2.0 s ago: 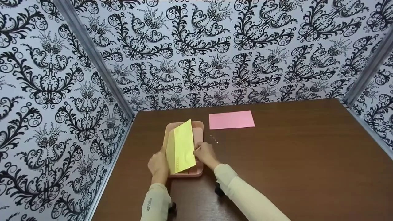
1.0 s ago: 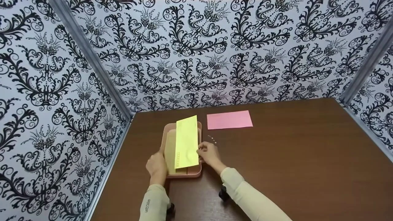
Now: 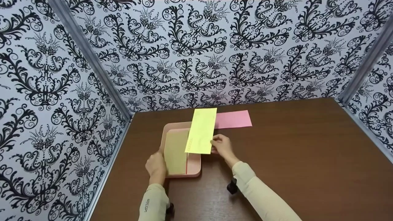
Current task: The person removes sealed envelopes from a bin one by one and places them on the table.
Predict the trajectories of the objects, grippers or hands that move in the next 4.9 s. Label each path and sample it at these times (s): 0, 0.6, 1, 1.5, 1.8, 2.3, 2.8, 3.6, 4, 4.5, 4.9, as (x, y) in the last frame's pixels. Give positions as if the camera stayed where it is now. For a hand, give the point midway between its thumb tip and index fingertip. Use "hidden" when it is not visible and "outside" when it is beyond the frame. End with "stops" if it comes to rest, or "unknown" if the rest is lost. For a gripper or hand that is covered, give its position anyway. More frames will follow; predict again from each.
yellow envelope: (201, 131) (215, 126) (220, 122) (232, 119) (241, 117) (252, 117) (265, 119) (280, 124) stops
right hand: (212, 142) (224, 137) (229, 134) (240, 131) (247, 129) (258, 128) (266, 130) (274, 132) (271, 134) (272, 134) (273, 136)

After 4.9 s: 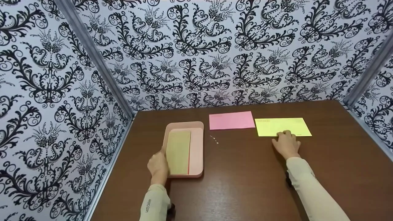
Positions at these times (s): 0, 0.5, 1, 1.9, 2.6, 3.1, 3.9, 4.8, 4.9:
yellow envelope: (283, 127) (282, 124) (280, 121) stops
right hand: (277, 138) (274, 137) (272, 134) (269, 132) (268, 130) (264, 127) (249, 123) (240, 124) (239, 125)

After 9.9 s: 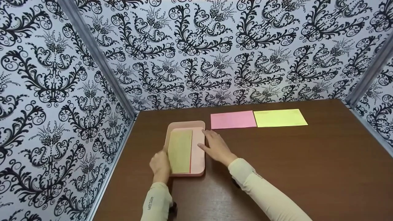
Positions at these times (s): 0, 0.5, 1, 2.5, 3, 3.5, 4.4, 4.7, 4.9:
right hand: (201, 138) (196, 142) (193, 145) (188, 153) (188, 153) (190, 152) (188, 162) stops

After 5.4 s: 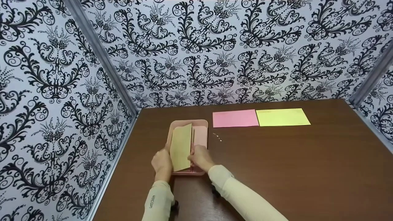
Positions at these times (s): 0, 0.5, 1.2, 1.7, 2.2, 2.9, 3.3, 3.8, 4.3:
brown envelope: (181, 147) (181, 146) (183, 140) (190, 134) (197, 131) (203, 128) (208, 127) (213, 126) (218, 126)
right hand: (191, 160) (192, 158) (196, 153) (202, 149) (207, 146) (213, 143) (217, 142) (222, 141) (225, 142)

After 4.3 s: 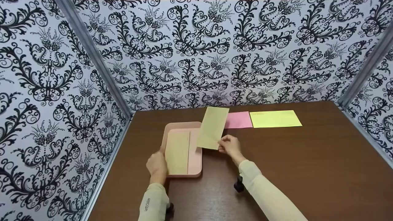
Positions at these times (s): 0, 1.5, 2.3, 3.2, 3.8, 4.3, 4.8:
brown envelope: (213, 128) (229, 128) (246, 126) (265, 126) (278, 127) (288, 130) (292, 135)
right hand: (220, 143) (234, 143) (248, 141) (265, 141) (276, 141) (286, 144) (289, 148)

